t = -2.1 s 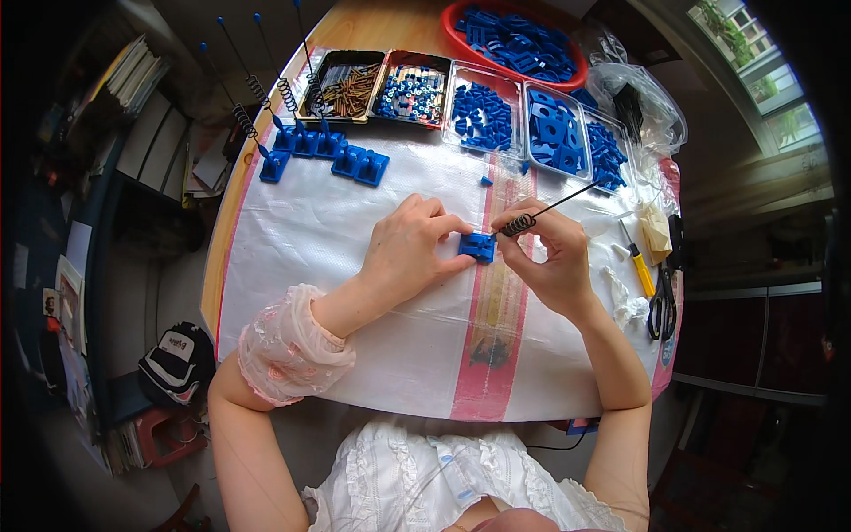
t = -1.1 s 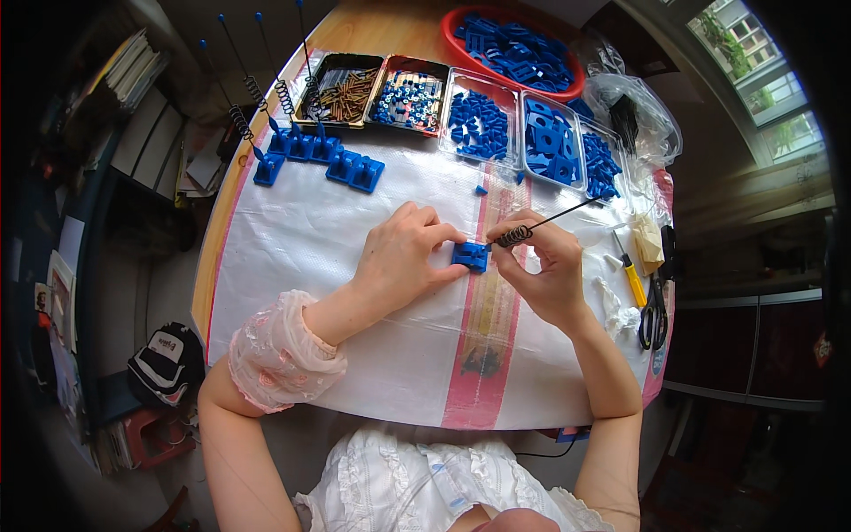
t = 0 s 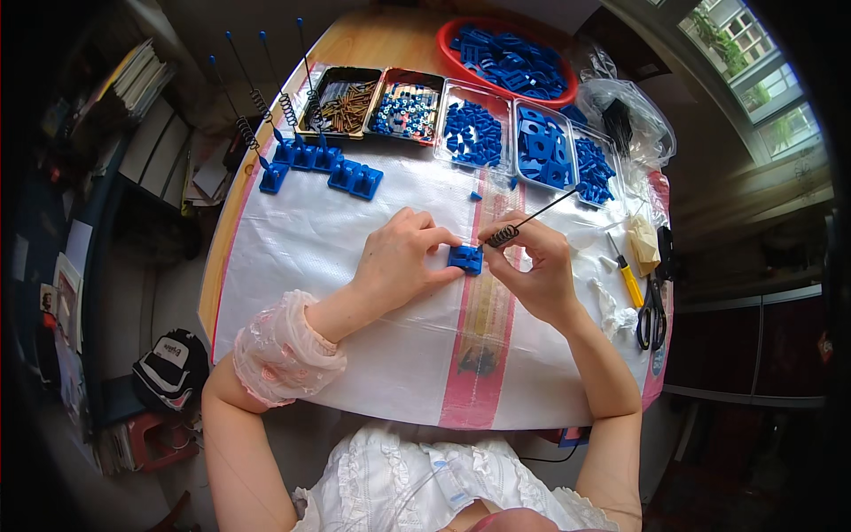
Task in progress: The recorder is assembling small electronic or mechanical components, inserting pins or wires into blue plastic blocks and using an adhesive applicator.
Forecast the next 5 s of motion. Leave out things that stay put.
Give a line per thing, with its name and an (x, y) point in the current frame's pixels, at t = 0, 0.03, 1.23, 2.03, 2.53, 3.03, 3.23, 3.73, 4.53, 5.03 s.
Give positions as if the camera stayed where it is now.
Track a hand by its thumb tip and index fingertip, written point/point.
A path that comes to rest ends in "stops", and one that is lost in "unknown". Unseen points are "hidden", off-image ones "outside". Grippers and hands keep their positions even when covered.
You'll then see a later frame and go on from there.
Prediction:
left hand: (456, 270)/(456, 246) (456, 270)/(456, 246) (455, 272)/(454, 247) (456, 271)/(456, 246) (456, 271)/(455, 246) (455, 271)/(456, 247) (454, 272)/(455, 246) (467, 246)/(474, 203) (504, 250)/(515, 205) (498, 241)/(508, 214)

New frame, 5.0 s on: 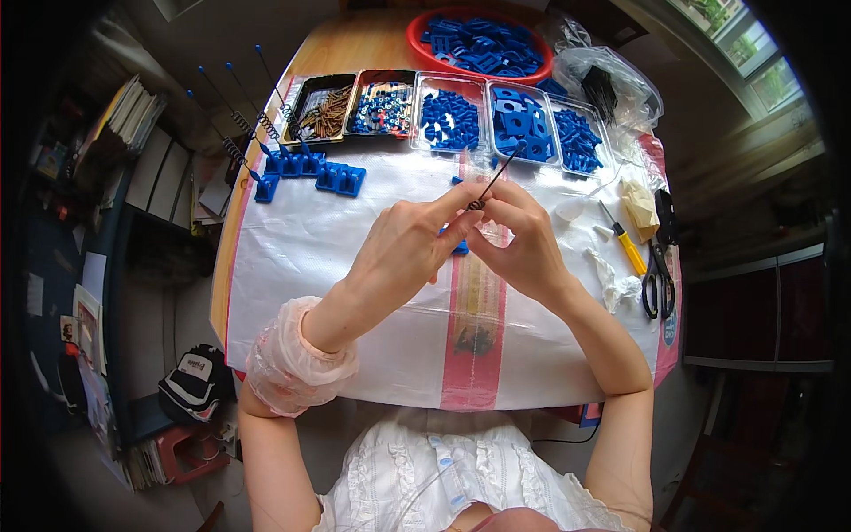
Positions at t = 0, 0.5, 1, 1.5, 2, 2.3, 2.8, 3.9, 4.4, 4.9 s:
white glue bottle with thin nozzle: (568, 211) (568, 211) (568, 211) (576, 209) (614, 208) (611, 203) (575, 237) (553, 246) stops
right hand: (468, 231)/(476, 216) (516, 232)/(519, 213) (585, 214)/(595, 200) (564, 216)/(576, 211) (614, 210)/(599, 198) (625, 201)/(602, 190) (581, 225)/(566, 228) (555, 234)/(541, 238) stops

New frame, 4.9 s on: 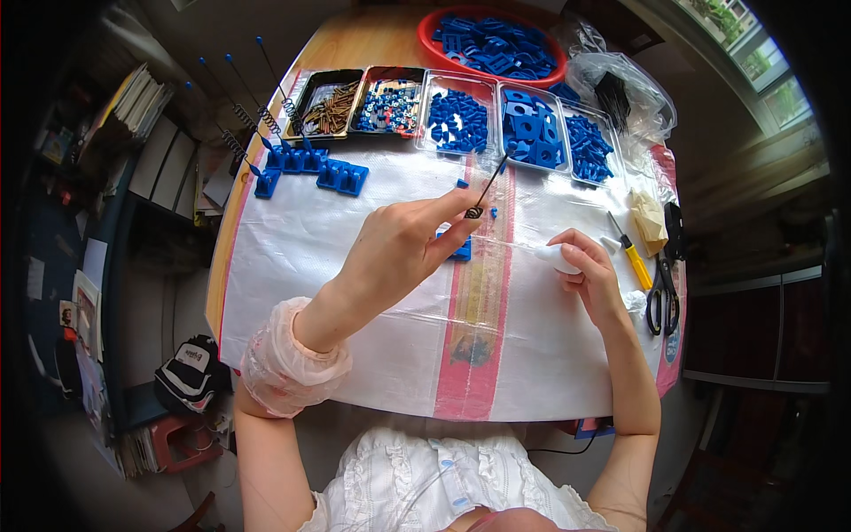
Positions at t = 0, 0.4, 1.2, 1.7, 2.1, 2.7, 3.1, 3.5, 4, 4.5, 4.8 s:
white glue bottle with thin nozzle: (562, 258) (561, 258) (563, 256) (560, 255) (556, 257) (562, 254) (564, 255) (587, 260) (568, 276) (552, 284) (548, 284)
right hand: (564, 245)/(550, 250) (563, 245)/(549, 250) (565, 245)/(552, 248) (564, 244)/(550, 249) (559, 243)/(548, 250) (566, 242)/(553, 247) (570, 242)/(556, 247) (593, 253)/(575, 248) (570, 280)/(563, 266) (552, 289)/(547, 275) (549, 289)/(544, 275)

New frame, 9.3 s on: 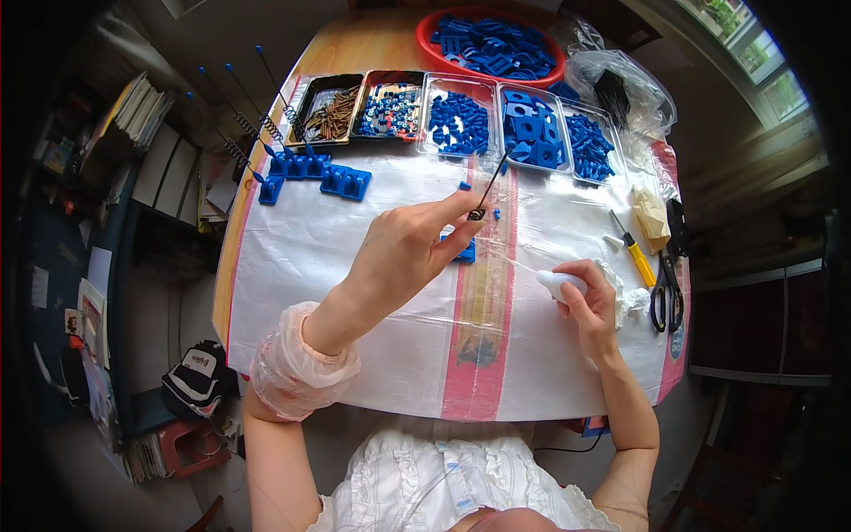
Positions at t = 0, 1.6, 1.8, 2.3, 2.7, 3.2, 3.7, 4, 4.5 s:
white glue bottle with thin nozzle: (561, 283) (565, 227) stops
right hand: (562, 285)/(554, 275) (567, 213)/(554, 216) stops

